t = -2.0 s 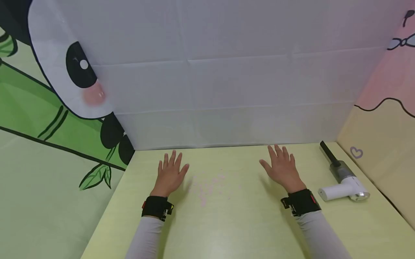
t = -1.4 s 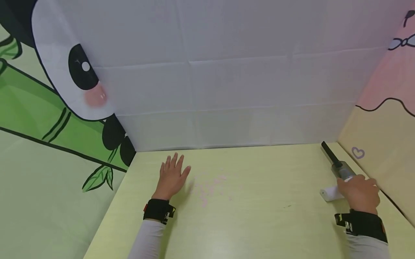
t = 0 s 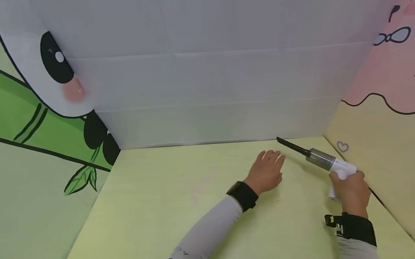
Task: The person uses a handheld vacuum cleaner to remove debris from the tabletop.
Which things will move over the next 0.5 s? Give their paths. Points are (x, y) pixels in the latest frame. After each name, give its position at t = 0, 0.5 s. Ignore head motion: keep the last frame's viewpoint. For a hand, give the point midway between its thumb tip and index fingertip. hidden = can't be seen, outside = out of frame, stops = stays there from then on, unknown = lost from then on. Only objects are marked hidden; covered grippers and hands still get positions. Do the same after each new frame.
white handheld vacuum cleaner: (328, 162) (303, 159)
left hand: (273, 165) (283, 159)
right hand: (340, 175) (314, 166)

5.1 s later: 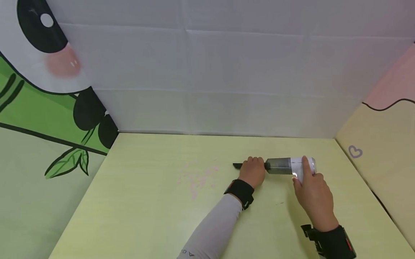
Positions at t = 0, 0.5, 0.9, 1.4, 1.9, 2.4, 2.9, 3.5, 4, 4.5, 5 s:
white handheld vacuum cleaner: (287, 166) (281, 177) (278, 186) (271, 194) (273, 187) (270, 173) (275, 165) (276, 177) (275, 172) (269, 169) (267, 173)
left hand: (254, 165) (247, 175) (242, 184) (235, 192) (238, 186) (238, 174) (243, 167) (243, 175) (243, 170) (238, 168) (235, 173)
right hand: (293, 170) (287, 181) (283, 190) (277, 200) (278, 192) (276, 176) (281, 168) (282, 181) (279, 176) (273, 172) (272, 177)

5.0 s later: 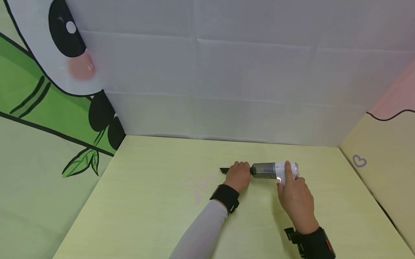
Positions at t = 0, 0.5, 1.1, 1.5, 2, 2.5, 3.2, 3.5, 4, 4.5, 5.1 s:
white handheld vacuum cleaner: (272, 170) (273, 178) (276, 184) (265, 175) (263, 173) (268, 170) (268, 162) (266, 159) (265, 158) (265, 161) (264, 163)
left hand: (240, 171) (240, 178) (243, 184) (235, 178) (234, 177) (239, 173) (241, 165) (240, 162) (238, 161) (237, 164) (237, 166)
right hand: (277, 174) (278, 180) (281, 187) (270, 178) (268, 177) (273, 174) (273, 165) (271, 161) (270, 160) (270, 163) (270, 165)

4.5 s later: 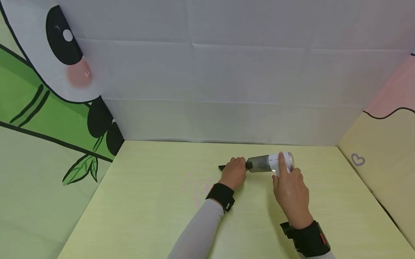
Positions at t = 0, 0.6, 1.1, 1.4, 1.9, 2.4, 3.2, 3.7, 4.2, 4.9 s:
white handheld vacuum cleaner: (266, 163) (265, 165) (264, 170) (263, 172) (262, 176) (262, 181) (259, 177) (257, 180) (263, 173) (256, 174)
left hand: (238, 167) (238, 169) (235, 174) (235, 177) (234, 181) (232, 185) (230, 180) (227, 184) (234, 176) (227, 179)
right hand: (271, 166) (271, 168) (269, 173) (268, 175) (268, 179) (268, 184) (264, 180) (263, 183) (267, 177) (261, 176)

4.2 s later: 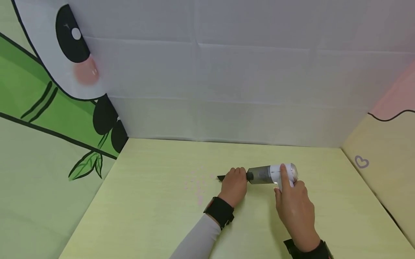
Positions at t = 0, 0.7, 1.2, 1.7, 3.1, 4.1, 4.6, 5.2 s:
white handheld vacuum cleaner: (267, 175) (260, 175) (267, 178) (265, 174) (273, 170) (270, 169) (261, 159) (257, 164)
left hand: (237, 177) (230, 179) (237, 181) (237, 177) (229, 173) (239, 177) (228, 166) (224, 175)
right hand: (272, 179) (265, 177) (272, 180) (271, 176) (280, 172) (277, 170) (267, 160) (263, 165)

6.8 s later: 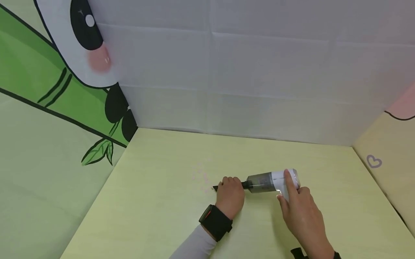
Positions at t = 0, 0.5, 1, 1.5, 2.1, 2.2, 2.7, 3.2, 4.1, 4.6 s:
white handheld vacuum cleaner: (267, 182) (261, 173) (253, 170) (259, 170) (252, 164) (251, 162) (256, 167) (252, 170) (260, 181) (253, 176)
left hand: (229, 186) (223, 177) (218, 174) (225, 173) (217, 166) (218, 165) (221, 171) (216, 174) (222, 185) (218, 180)
right hand: (275, 183) (267, 176) (259, 173) (265, 171) (257, 166) (257, 165) (262, 168) (257, 170) (267, 182) (260, 177)

